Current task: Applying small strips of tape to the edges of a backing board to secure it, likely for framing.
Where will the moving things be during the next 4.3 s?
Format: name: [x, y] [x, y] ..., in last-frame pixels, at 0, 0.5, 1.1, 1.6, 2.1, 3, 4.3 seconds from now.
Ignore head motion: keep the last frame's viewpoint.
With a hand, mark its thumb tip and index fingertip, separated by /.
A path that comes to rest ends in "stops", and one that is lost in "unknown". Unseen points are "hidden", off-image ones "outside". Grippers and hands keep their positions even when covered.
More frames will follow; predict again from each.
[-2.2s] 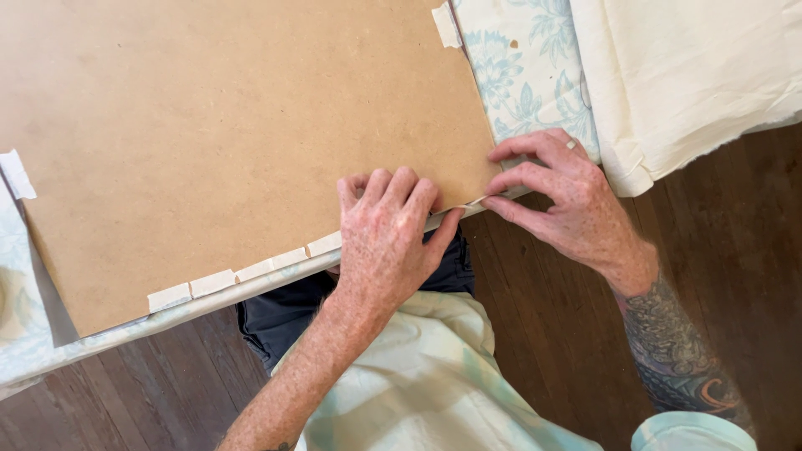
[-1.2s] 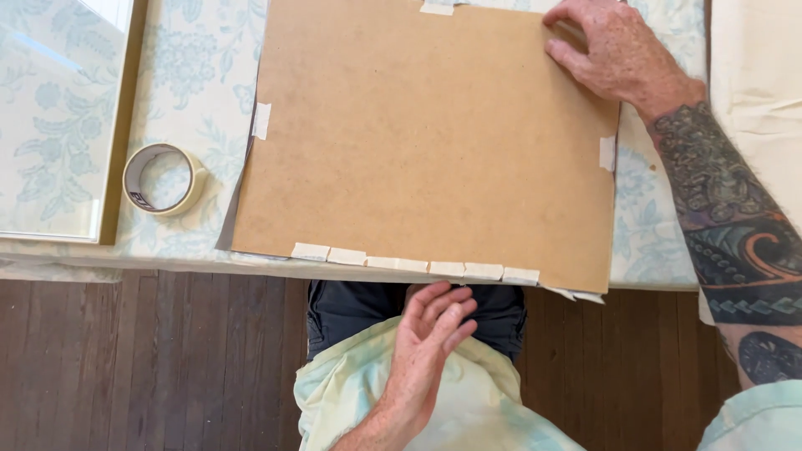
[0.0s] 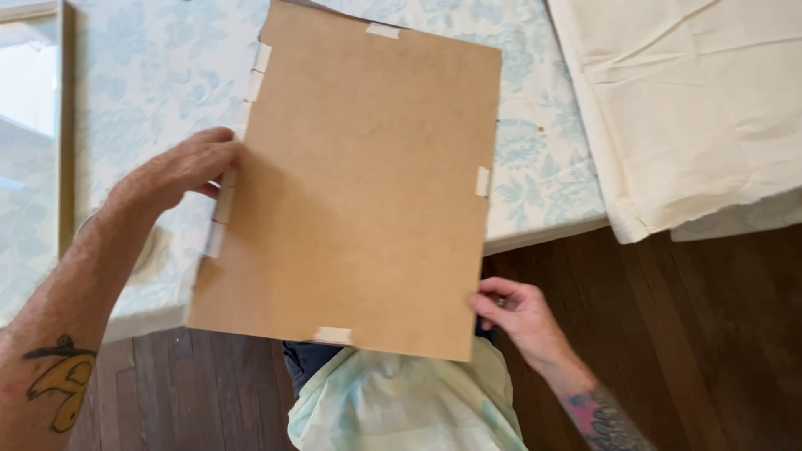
brown backing board with taped edges: [361, 182] [354, 189] [341, 160] [354, 143] [368, 135] [355, 136] [349, 116]
left hand: [239, 153]/[247, 163] [289, 82]/[281, 83] [349, 56]/[331, 27] [432, 246]/[447, 235] [446, 235]/[457, 235] [476, 300]/[466, 281] [407, 222]/[425, 242]
right hand: [469, 305]/[466, 292] [335, 351]/[332, 371] [290, 315]/[274, 317] [540, 240]/[525, 239] [568, 226]/[529, 223] [535, 220]/[530, 231] [488, 205]/[506, 193]

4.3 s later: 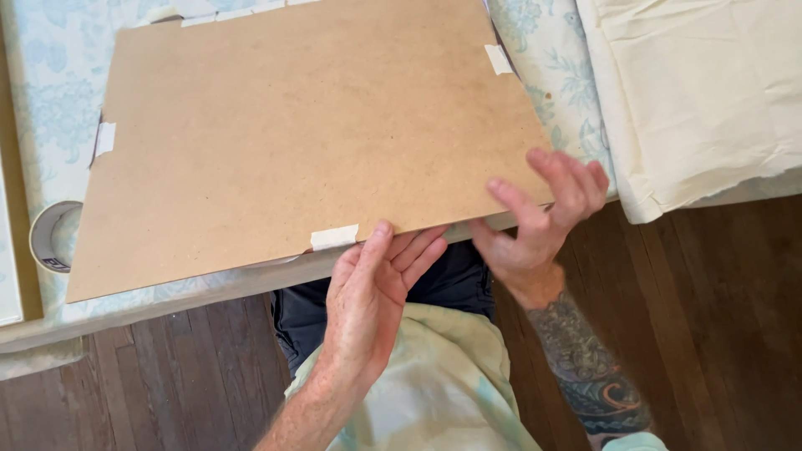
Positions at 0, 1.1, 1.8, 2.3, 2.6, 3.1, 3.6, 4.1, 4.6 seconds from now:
brown backing board with taped edges: [307, 110] [327, 116] [322, 124] [315, 130] [315, 131] [323, 136] [330, 152] [327, 162] [311, 144]
left hand: [384, 226]/[403, 249] [212, 293]/[231, 281] [176, 308]/[170, 308] [249, 301]/[228, 319] [405, 245]/[406, 246] [409, 255]/[411, 251] [408, 256]/[407, 251] [405, 258]/[403, 252] [403, 233]/[410, 233]
right hand: [474, 202]/[494, 189] [534, 213]/[531, 206] [519, 227]/[512, 221] [508, 228]/[503, 225] [509, 223]/[504, 220] [508, 223]/[508, 224] [445, 229]/[456, 224] [438, 235]/[444, 240] [469, 217]/[456, 217]

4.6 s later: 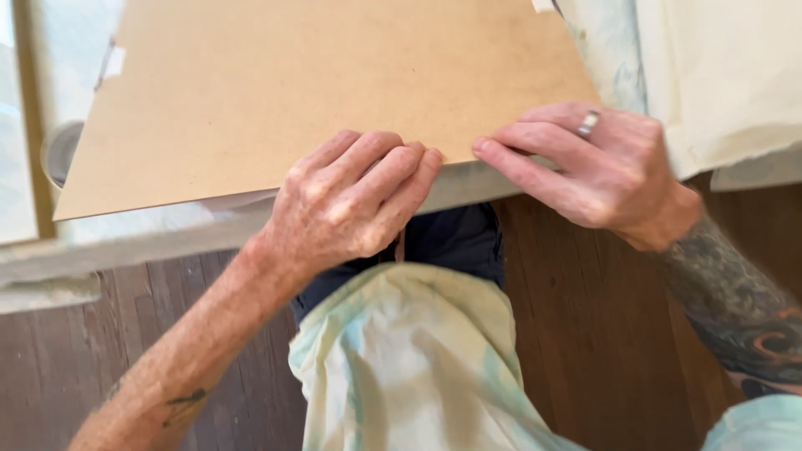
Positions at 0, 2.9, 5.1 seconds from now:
brown backing board with taped edges: [328, 44] outside outside
left hand: [422, 153]/[429, 156] outside unknown
right hand: [494, 142]/[480, 143] outside outside

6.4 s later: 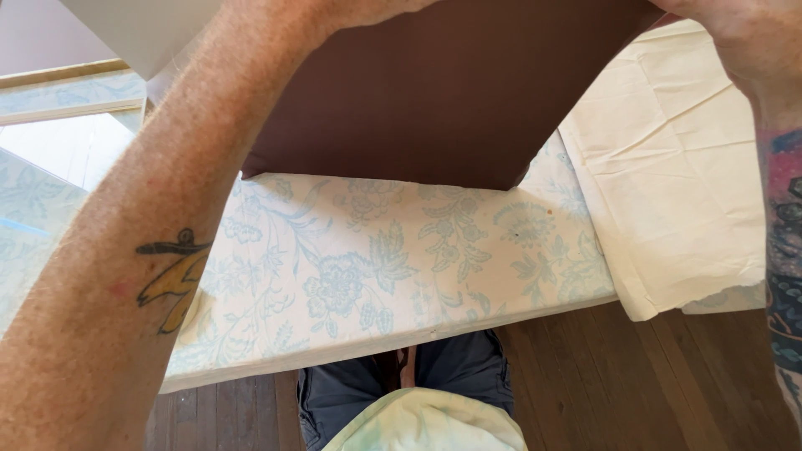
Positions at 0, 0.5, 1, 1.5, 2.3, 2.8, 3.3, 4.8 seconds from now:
brown backing board with taped edges: hidden hidden [393, 128] [366, 284] [357, 280] [351, 278] [391, 277] [409, 253]

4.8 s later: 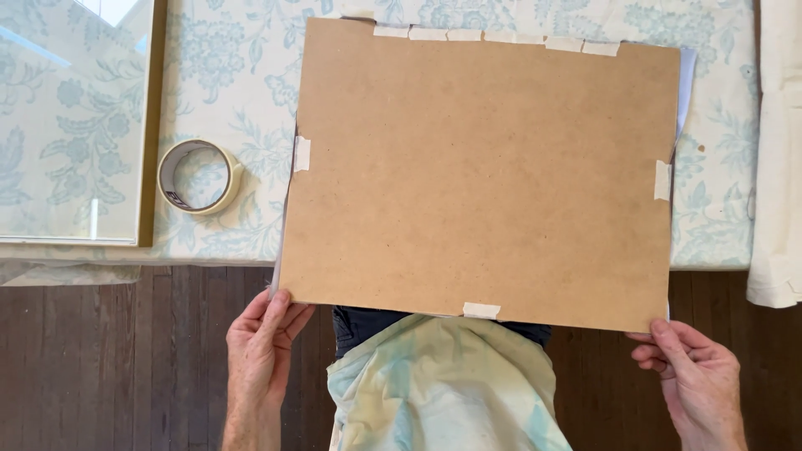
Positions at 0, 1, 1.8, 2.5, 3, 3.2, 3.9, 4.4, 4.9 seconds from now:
brown backing board with taped edges: [482, 169] [467, 167] [477, 165] [495, 172] [504, 180] [506, 174] [502, 167] [497, 168] [422, 198]
left hand: [282, 296]/[284, 286] [396, 317]/[394, 299] [378, 303]/[367, 275] [354, 258]/[363, 273] [431, 311]/[436, 298] [464, 330]/[474, 302] [485, 332]/[486, 304] [471, 335]/[467, 318] [302, 316]/[318, 301]
right hand: [655, 326]/[647, 326] [703, 193]/[708, 172] [528, 45]/[520, 10] [600, 93]/[590, 66] [715, 150]/[711, 135] [787, 281]/[758, 320] [577, 376]/[569, 359] [548, 390]/[547, 374] [654, 325]/[619, 303]

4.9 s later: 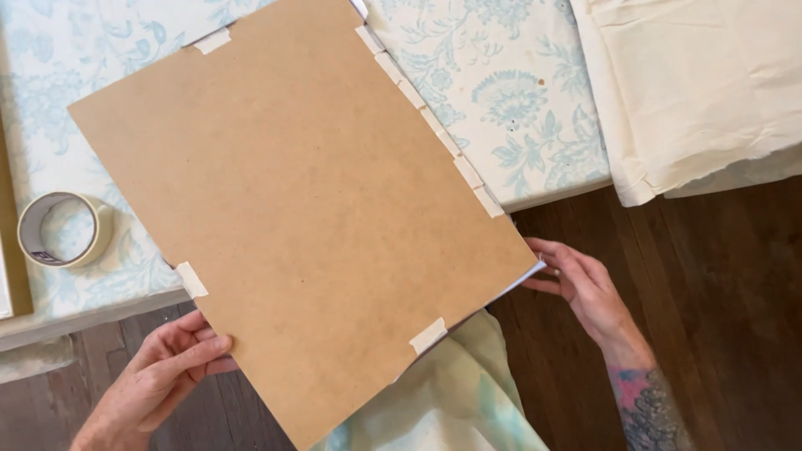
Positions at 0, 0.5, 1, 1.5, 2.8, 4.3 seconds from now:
brown backing board with taped edges: [313, 194] [308, 228] [310, 231] [242, 219] [381, 207] [359, 195]
left hand: [225, 342]/[241, 323] [187, 342]/[213, 310] [186, 337]/[192, 324] [176, 338]/[199, 323] [263, 305]/[277, 292] [228, 306]/[238, 284]
right hand: [557, 253]/[528, 242] [491, 303]/[481, 281] [470, 281]/[465, 255] [412, 444]/[391, 381] [534, 249]/[539, 217] [523, 277]/[524, 244]

